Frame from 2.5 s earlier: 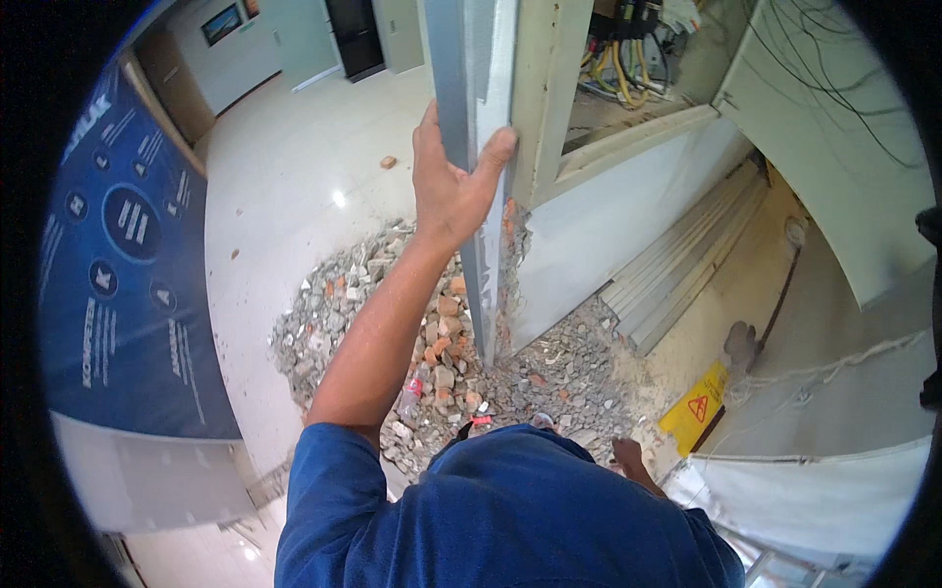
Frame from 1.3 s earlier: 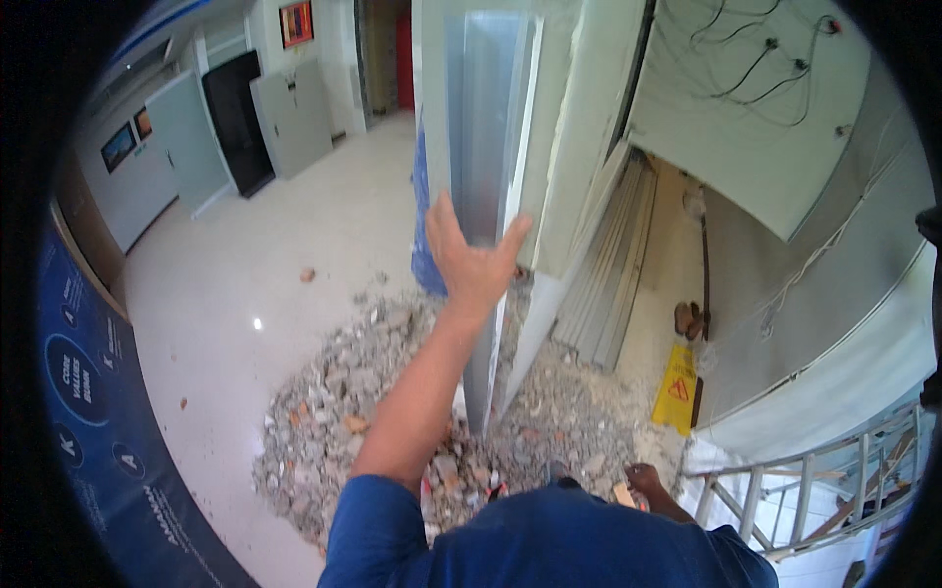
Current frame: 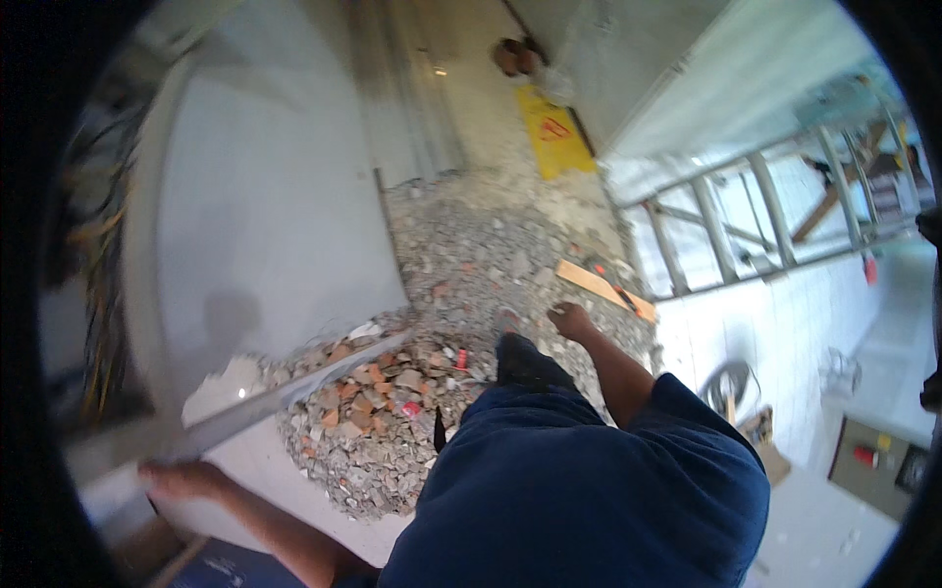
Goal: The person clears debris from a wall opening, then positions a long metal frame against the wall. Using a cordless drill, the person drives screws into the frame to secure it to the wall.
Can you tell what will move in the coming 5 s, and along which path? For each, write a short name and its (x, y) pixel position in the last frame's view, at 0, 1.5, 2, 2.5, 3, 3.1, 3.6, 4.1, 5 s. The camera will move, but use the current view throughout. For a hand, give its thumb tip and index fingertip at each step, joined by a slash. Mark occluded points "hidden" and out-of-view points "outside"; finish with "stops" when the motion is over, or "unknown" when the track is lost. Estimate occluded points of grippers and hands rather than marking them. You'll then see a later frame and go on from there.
long metal channel frame: (206, 434) (200, 511) (245, 504) (278, 442) (321, 485) (340, 382) (655, 271) (735, 267) (736, 269)
left hand: (149, 458)/(141, 456) (234, 476)/(176, 459) (313, 475)/(229, 404) (376, 410)/(294, 380) (382, 463)/(319, 404) (417, 446)/(345, 384) (686, 365)/(659, 241) (599, 322)/(591, 261) (434, 342)/(413, 322)
right hand: (549, 313)/(555, 306) (601, 382)/(605, 382) (596, 384)/(599, 384) (582, 384)/(587, 379) (530, 380)/(542, 348) (505, 380)/(516, 327) (560, 322)/(573, 300) (708, 269)/(711, 270) (583, 400)/(584, 402)

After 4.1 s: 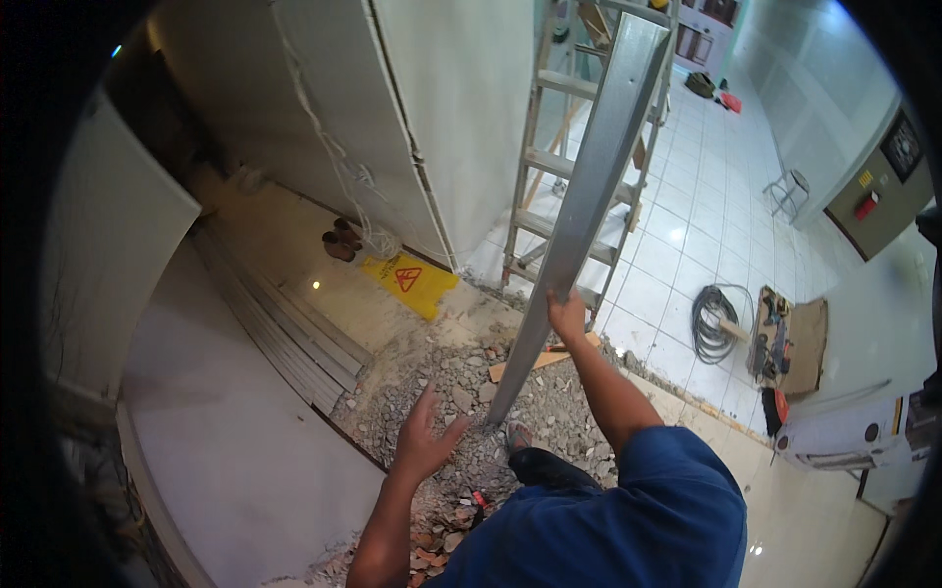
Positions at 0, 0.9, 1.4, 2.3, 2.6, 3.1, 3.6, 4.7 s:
left hand: (463, 423)/(429, 385) (409, 509)/(390, 504) (481, 502)/(466, 491) (691, 363)/(673, 359) (716, 306)/(700, 300) (766, 246)/(753, 243) (759, 241)/(747, 240) (802, 266)/(802, 269)
right hand: (550, 288)/(558, 284) (580, 458)/(585, 457) (674, 491)/(666, 501) (777, 461)/(771, 468) (765, 423)/(759, 430) (785, 386)/(779, 392) (813, 365)/(809, 368) (786, 282)/(780, 284)

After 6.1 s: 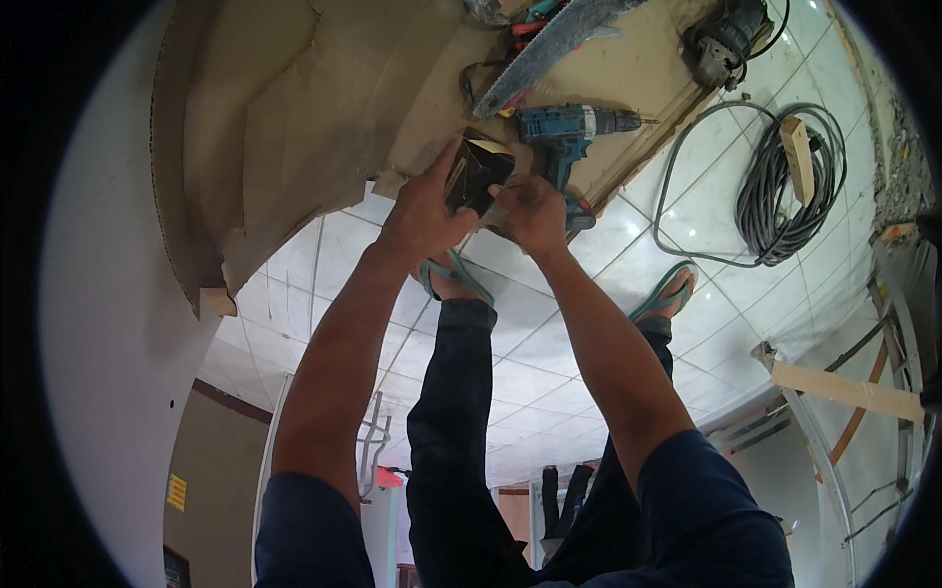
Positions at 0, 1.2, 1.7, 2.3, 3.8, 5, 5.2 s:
blue cordless drill: (567, 140) (567, 140) (567, 140) (567, 140) (585, 170) (856, 512) (899, 461)
left hand: (465, 206)/(450, 144) (425, 207)/(374, 158) (433, 206)/(380, 160) (418, 201)/(400, 169) (484, 342)/(500, 341) unknown
right hand: (496, 192)/(509, 185) (482, 203)/(480, 197) (486, 177)/(495, 178) (479, 192)/(486, 189) (567, 192)/(607, 176) (846, 533)/(863, 508) (893, 480)/(901, 461)

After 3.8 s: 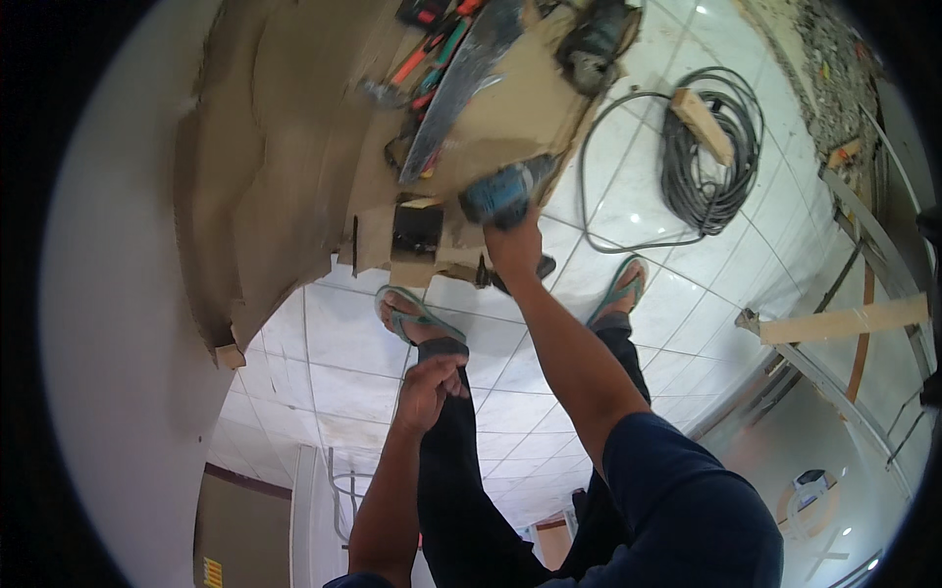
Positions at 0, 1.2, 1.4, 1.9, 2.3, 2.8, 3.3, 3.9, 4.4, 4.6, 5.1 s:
long metal channel frame: (901, 173) (901, 173) (901, 173) (901, 173) (901, 173) (938, 300) hidden hidden hidden hidden hidden
blue cordless drill: (505, 203) (884, 438) (914, 370) hidden hidden (940, 298) hidden hidden hidden hidden hidden
left hand: (448, 365)/(463, 363) (931, 387)/(928, 374) unknown
right hand: (493, 226)/(526, 202) (870, 451)/(881, 420) (905, 380)/(907, 358) unknown

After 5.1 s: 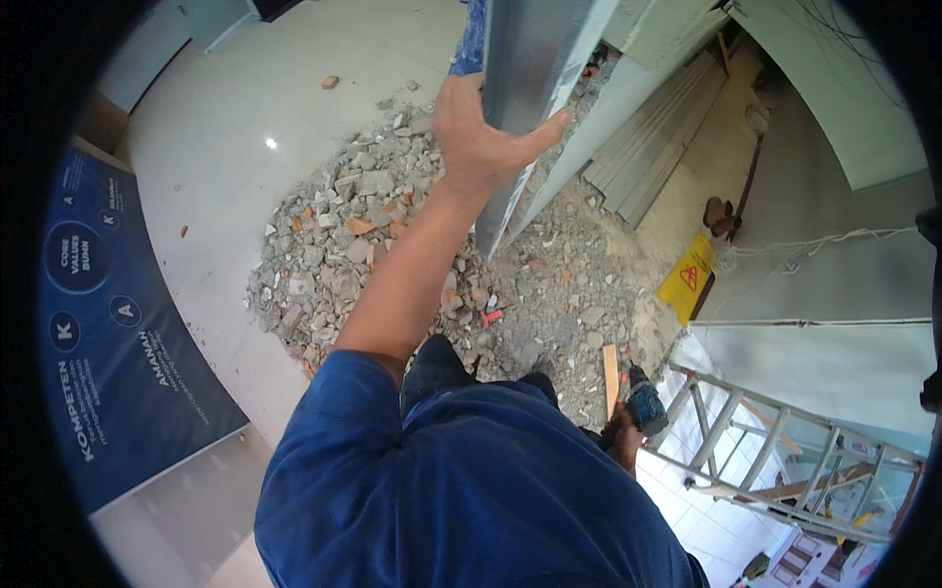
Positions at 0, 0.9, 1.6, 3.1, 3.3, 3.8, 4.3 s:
long metal channel frame: (518, 118) (550, 62) (569, 52) (535, 44) (563, 50) (553, 14) outside
blue cordless drill: (643, 409) (644, 398) (589, 401) (551, 407) (567, 390) (586, 285) (534, 205)
left hand: (557, 119)/(499, 86) (584, 84)/(521, 65) (597, 81)/(537, 48) (574, 67)/(541, 37) (582, 82)/(547, 47) (595, 85)/(550, 46) (596, 96)/(566, 49)
right hand: (619, 406)/(622, 409) (621, 400)/(624, 402) (565, 397)/(562, 404) (525, 396)/(534, 393) (539, 385)/(544, 386) (545, 273)/(552, 279) (484, 180)/(502, 192)

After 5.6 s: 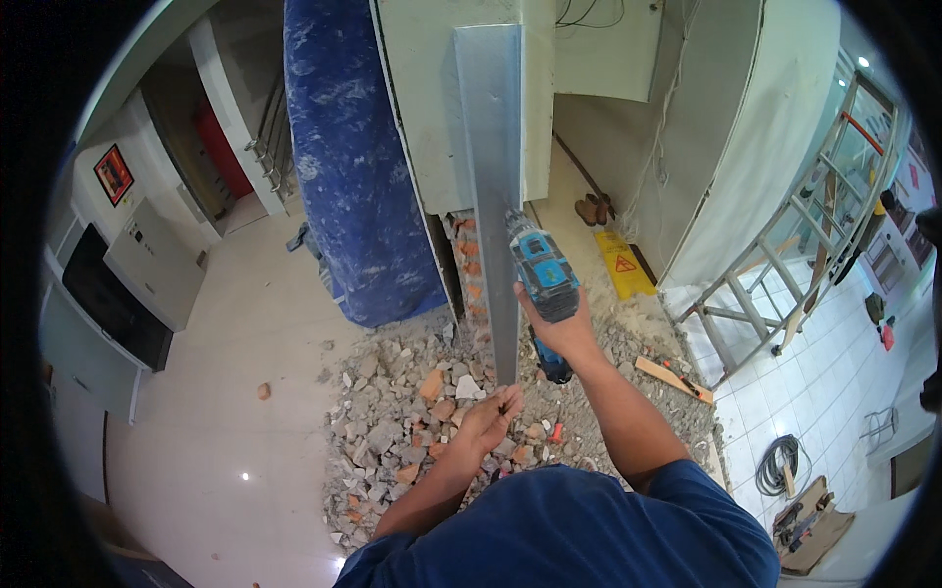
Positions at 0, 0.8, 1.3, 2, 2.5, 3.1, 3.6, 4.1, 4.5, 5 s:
long metal channel frame: (495, 220) (495, 220) (495, 220) (495, 220) (495, 220) (495, 220) (501, 210) (489, 214) (487, 211) (474, 201)
blue cordless drill: (542, 273) (547, 268) (553, 267) (571, 282) (572, 285) (561, 286) (547, 278) (545, 281) (541, 283) (551, 287)
small black screw: (503, 409) hidden hidden (500, 219) (499, 218) (508, 203) stops
left hand: (498, 387)/(505, 385) (488, 323)/(498, 315) (496, 223)/(503, 223) (490, 206)/(502, 205) (491, 207)/(502, 208) (477, 208)/(506, 215) (490, 224)/(495, 228) (495, 231)/(472, 218) (496, 230)/(477, 217) (509, 238)/(480, 210)
right hand: (518, 290)/(528, 280) (521, 282)/(533, 280) (529, 286)/(534, 273) (548, 308)/(551, 294) (547, 308)/(552, 295) (547, 312)/(552, 295) (534, 296)/(540, 289) (535, 307)/(543, 292) stops

